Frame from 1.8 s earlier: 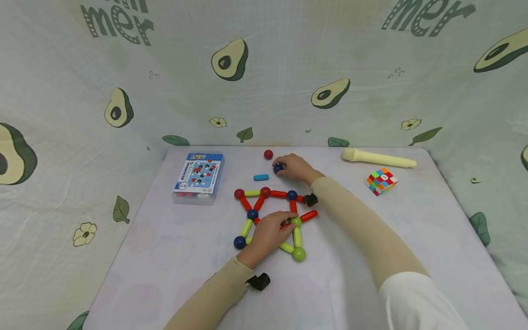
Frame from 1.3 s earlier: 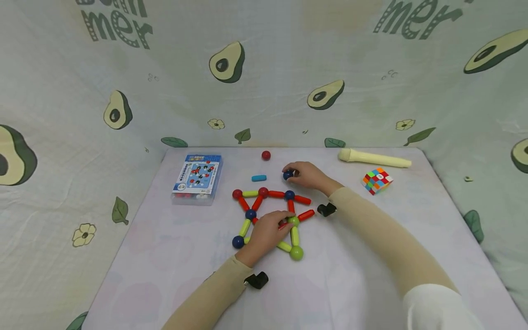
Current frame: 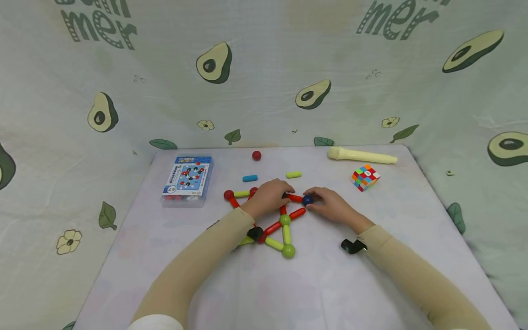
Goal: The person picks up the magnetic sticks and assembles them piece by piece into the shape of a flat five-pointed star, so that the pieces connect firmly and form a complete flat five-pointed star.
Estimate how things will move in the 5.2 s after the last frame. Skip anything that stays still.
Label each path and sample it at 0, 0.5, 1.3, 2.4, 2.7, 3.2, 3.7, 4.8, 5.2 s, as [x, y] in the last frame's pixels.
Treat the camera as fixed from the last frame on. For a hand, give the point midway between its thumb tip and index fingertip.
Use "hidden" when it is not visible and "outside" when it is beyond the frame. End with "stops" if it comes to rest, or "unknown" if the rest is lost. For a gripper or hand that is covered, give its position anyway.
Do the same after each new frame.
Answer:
dark blue magnetic ball: [308, 200] [307, 202] [307, 202] [307, 205] [306, 205] [310, 210] [307, 227] [298, 242] [298, 242]
red magnetic stick: [248, 223] [248, 223] [248, 223] [248, 223] [248, 223] [250, 223] [246, 216] [240, 217] [240, 217]
left hand: [294, 199] [295, 200] [301, 215] [296, 216] [297, 218] [291, 225] [282, 231] [292, 216] [290, 215]
right hand: [307, 202] [308, 203] [309, 204] [308, 207] [308, 207] [312, 213] [310, 230] [303, 181] [296, 185]

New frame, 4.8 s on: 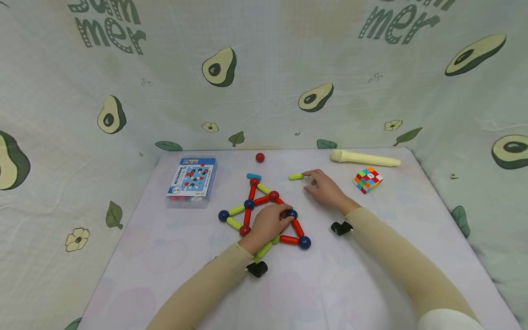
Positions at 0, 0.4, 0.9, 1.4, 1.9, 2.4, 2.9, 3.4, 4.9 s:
lime green magnetic stick: [296, 177] [296, 184] [300, 205] [295, 205] stops
light blue magnetic stick: [254, 176] [254, 176] [254, 176] [254, 176] [254, 176] [254, 176] [254, 176] [254, 176] [294, 188]
right hand: [306, 183] [299, 186] [303, 207] [298, 206] [297, 204] [294, 198] [280, 182] [263, 177] [297, 189]

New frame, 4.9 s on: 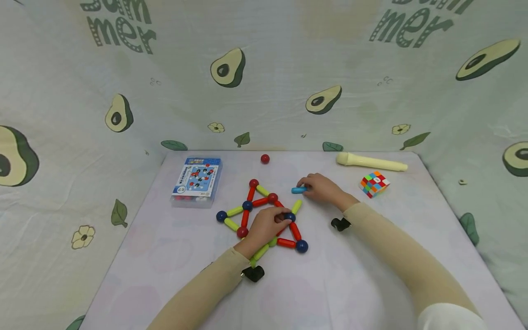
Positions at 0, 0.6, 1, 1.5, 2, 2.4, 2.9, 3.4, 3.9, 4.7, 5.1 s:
light blue magnetic stick: [299, 190] [291, 197] stops
red magnetic ball: [265, 159] [265, 159] [265, 159] [265, 159] [265, 159] [264, 158] [276, 167] [305, 188] [310, 200] stops
left hand: [293, 219] [298, 223] [297, 222] [298, 223] [298, 223] [297, 223] [297, 223] [298, 223] [298, 219] [293, 201] [294, 201]
right hand: [303, 191] [296, 199] [296, 200] [293, 179] [276, 163] [266, 160] [277, 171] [304, 191] [311, 201] stops

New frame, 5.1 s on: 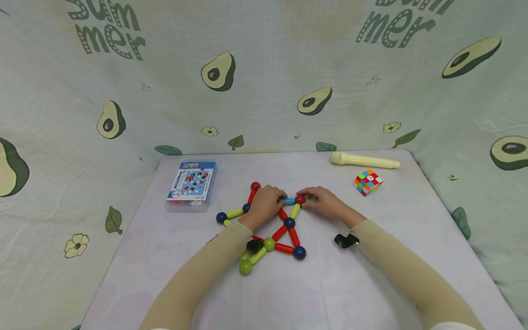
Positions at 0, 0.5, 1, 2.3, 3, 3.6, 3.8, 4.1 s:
magnetic stick and ball star assembly: [264, 221] [273, 218] [286, 209] stops
dark blue magnetic ball: [299, 253] [307, 248] [318, 241] stops
lime green magnetic stick: [295, 211] [303, 208] [315, 203] [313, 205] stops
light blue magnetic stick: [288, 201] [295, 198] [308, 191] stops
red magnetic ball: [300, 199] [309, 195] [320, 194] stops
left hand: [288, 202] [278, 196] [263, 202] [269, 213] [272, 212] [274, 207] [269, 204] [266, 201]
right hand: [302, 201] [309, 197] [315, 199] [305, 207] stops

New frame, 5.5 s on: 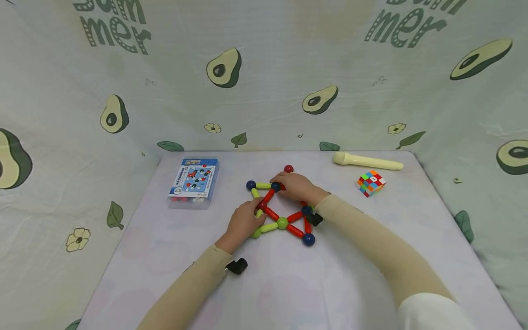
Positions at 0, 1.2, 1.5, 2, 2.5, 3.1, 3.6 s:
right hand: [276, 189] [270, 188] [277, 188] [310, 210] [305, 213] [304, 210] unknown

